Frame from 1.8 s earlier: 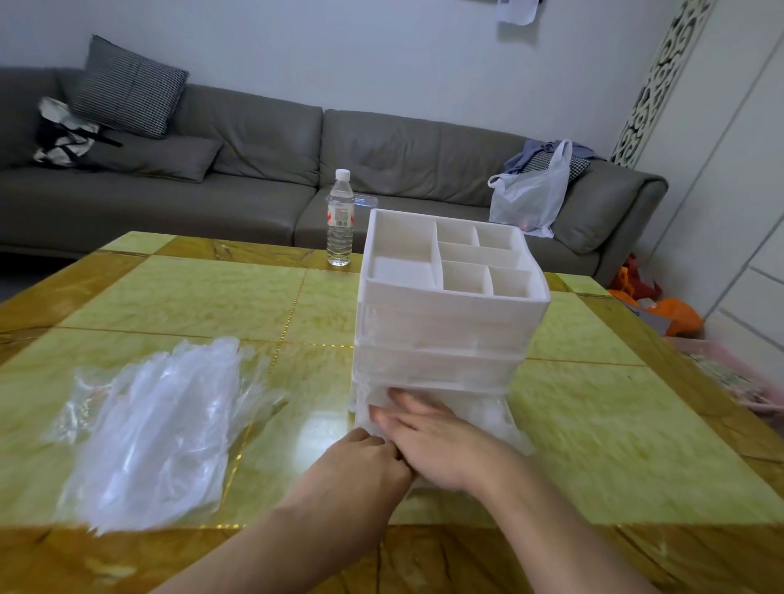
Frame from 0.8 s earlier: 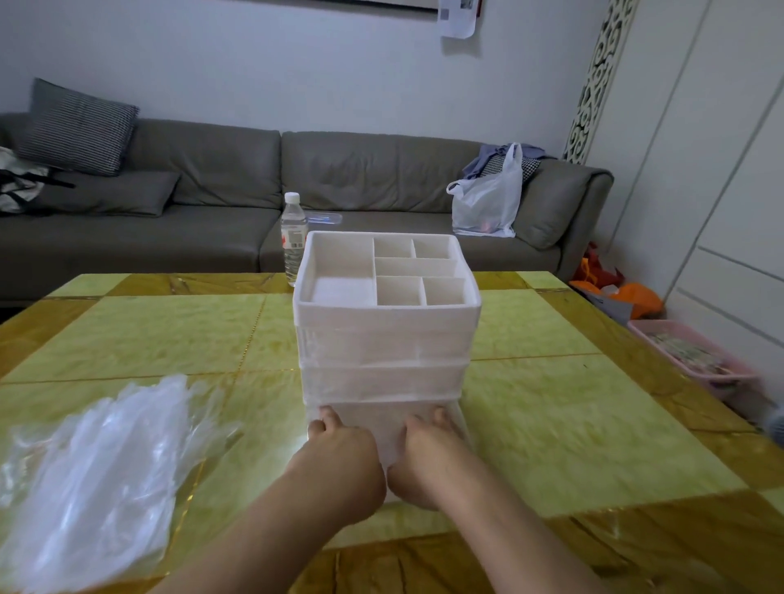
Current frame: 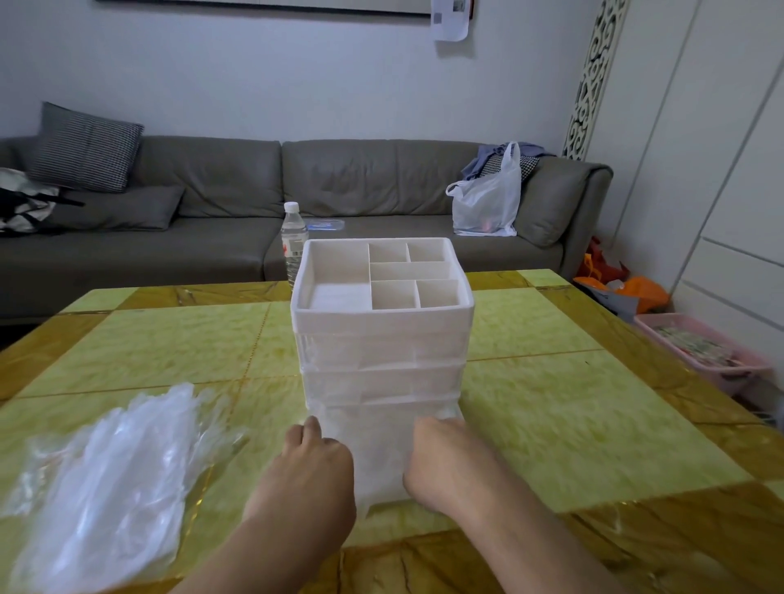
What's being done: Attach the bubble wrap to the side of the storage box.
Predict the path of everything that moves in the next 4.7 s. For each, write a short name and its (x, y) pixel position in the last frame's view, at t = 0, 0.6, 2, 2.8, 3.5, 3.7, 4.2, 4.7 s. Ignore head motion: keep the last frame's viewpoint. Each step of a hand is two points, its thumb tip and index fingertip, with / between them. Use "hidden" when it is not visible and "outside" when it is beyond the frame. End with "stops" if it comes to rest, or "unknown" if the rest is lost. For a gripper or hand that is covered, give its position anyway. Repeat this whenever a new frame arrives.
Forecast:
bunch of clear plastic gloves: (382, 447) (384, 445) (363, 449) (405, 456) stops
bunch of clear plastic gloves: (110, 487) (110, 487) (110, 487) (110, 487) (106, 473) (111, 470) (85, 461) (278, 461)
left hand: (335, 474)/(331, 466) (342, 465)/(335, 464) (341, 511)/(345, 507) (177, 580)/(163, 513) (91, 460)/(90, 469) (180, 546)/(161, 506) (137, 482)/(133, 493) (246, 554)/(220, 516)
right hand: (423, 463)/(411, 460) (421, 461)/(421, 461) (387, 485)/(382, 492) (327, 447)/(343, 470) (275, 477)/(290, 497) (263, 486)/(278, 506) (217, 505)/(229, 528) (278, 457)/(271, 459)

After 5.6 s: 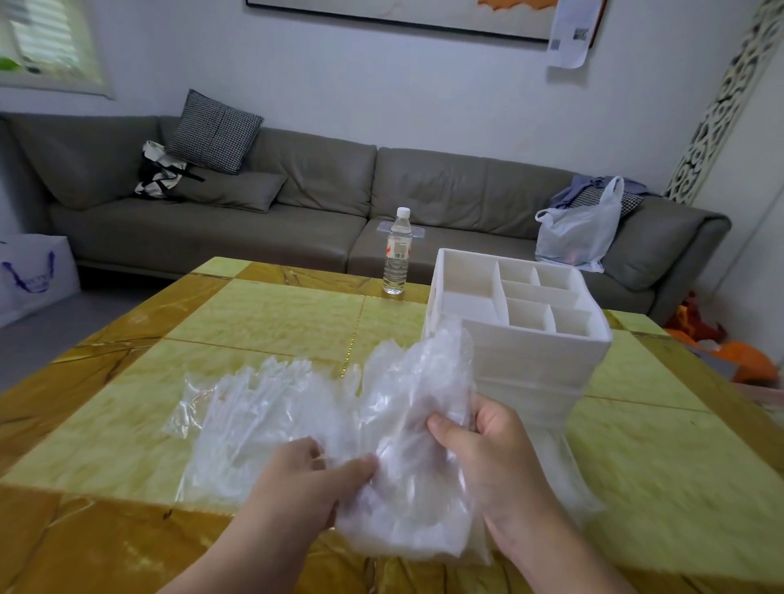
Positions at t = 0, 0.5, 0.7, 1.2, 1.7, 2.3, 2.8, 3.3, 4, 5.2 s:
bunch of clear plastic gloves: (410, 447) (417, 457) (400, 427) (403, 411) (376, 399) (431, 398) (471, 430) (496, 449) (504, 457) (492, 460)
left hand: (386, 468)/(363, 475) (411, 492)/(403, 482) (385, 469)/(386, 468) (394, 453)/(387, 466) (348, 419)/(358, 410) (396, 438)/(377, 400) (506, 468)/(541, 456) (499, 468)/(497, 436) (480, 467)/(509, 426) (472, 474)/(495, 427)
right hand: (433, 422)/(419, 417) (481, 370)/(459, 393) (422, 422)/(435, 404) (422, 431)/(421, 432) (414, 450)/(411, 446) (467, 410)/(461, 406) (520, 427)/(519, 422) (538, 433)/(537, 429) (555, 444)/(549, 448) (492, 475)/(486, 447)

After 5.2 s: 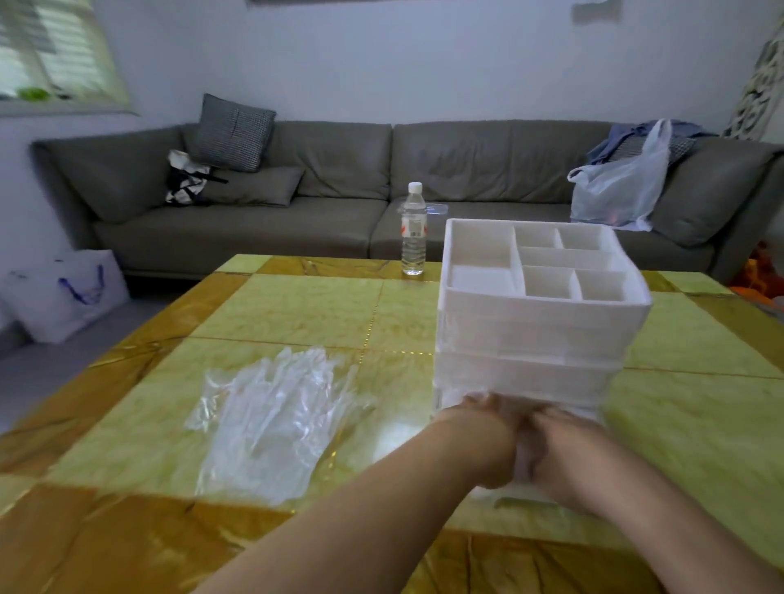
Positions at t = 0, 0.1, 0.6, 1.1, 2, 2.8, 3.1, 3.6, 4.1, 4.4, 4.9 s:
bunch of clear plastic gloves: (521, 443) (517, 442) (517, 441) (517, 438) (505, 437) (504, 439) (513, 440) (518, 441) (509, 435) (520, 434) (519, 438)
left hand: (498, 459)/(522, 408) (497, 464)/(515, 407) (498, 447)/(527, 439) (519, 448)/(540, 394) (451, 446)/(462, 442) (466, 455)/(480, 421) (518, 471)/(528, 445) (509, 457)/(483, 477) (490, 457)/(487, 460) (491, 509)/(488, 506) (467, 484)/(496, 475)
right hand: (517, 462)/(513, 430) (506, 468)/(512, 412) (504, 446)/(497, 415) (503, 459)/(515, 405) (539, 467)/(539, 430) (523, 459)/(539, 416) (593, 453)/(549, 424) (557, 478)/(542, 487) (506, 447)/(477, 440) (493, 448)/(466, 455) (541, 435)/(542, 428)

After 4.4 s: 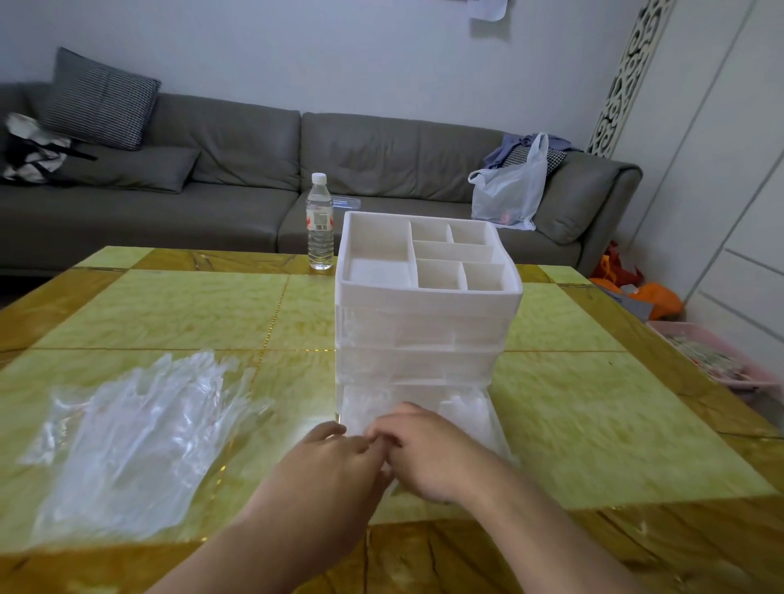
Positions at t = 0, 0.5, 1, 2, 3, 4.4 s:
bunch of clear plastic gloves: (414, 423) (420, 425) (422, 416) (425, 425) (449, 437) (449, 437)
bunch of clear plastic gloves: (141, 447) (141, 447) (141, 447) (141, 447) (140, 424) (270, 439)
left hand: (384, 499)/(380, 498) (361, 479)/(388, 466) (399, 442)/(385, 416) (353, 482)/(334, 513) (161, 487)/(164, 478) (245, 436)/(242, 402)
right hand: (389, 439)/(363, 450) (432, 421)/(435, 414) (405, 441)/(443, 394) (463, 449)/(455, 458) (351, 427)/(348, 447) (315, 420)/(314, 415)

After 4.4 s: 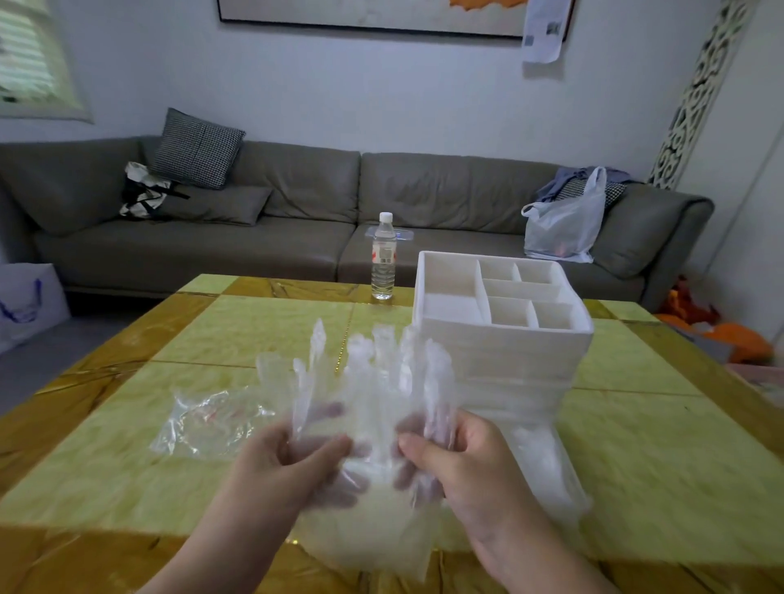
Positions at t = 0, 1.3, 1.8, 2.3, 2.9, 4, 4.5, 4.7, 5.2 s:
bunch of clear plastic gloves: (368, 453) (378, 465) (381, 462) (397, 506) (405, 510) (392, 508) (409, 494) (366, 439) (390, 452)
left hand: (348, 449)/(343, 419) (341, 449)/(347, 411) (338, 447)/(342, 391) (363, 473)/(382, 423) (368, 478)/(385, 435) (363, 469)/(380, 434) (369, 472)/(387, 435) (317, 423)/(327, 374) (339, 440)/(367, 423)
right hand: (405, 440)/(404, 435) (430, 418)/(431, 418) (464, 392)/(461, 422) (391, 421)/(417, 388) (399, 416)/(421, 387) (395, 448)/(421, 419) (448, 370)/(443, 379) (469, 364)/(488, 381) (436, 411)/(430, 415)

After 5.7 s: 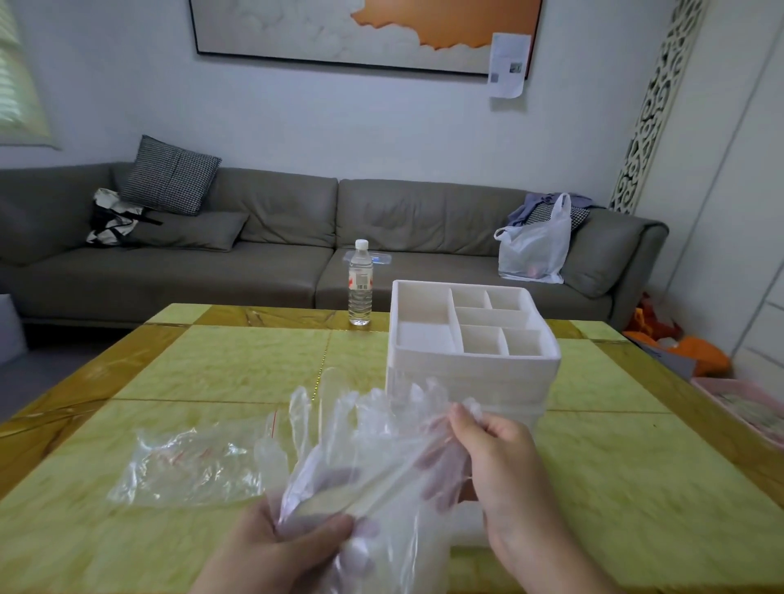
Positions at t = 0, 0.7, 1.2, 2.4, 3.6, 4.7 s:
bunch of clear plastic gloves: (374, 484) (332, 452) (351, 454) (471, 485) (452, 484) (458, 484)
left hand: (365, 547)/(363, 486) (322, 488)/(318, 436) (302, 471)/(309, 433) (488, 498)/(482, 460) (464, 507)/(472, 448) (451, 496)/(442, 459)
right hand: (454, 408)/(429, 434) (376, 489)/(378, 493) (364, 477)/(361, 472) (504, 469)/(508, 481) (477, 474)/(464, 482) (453, 505)/(460, 449)

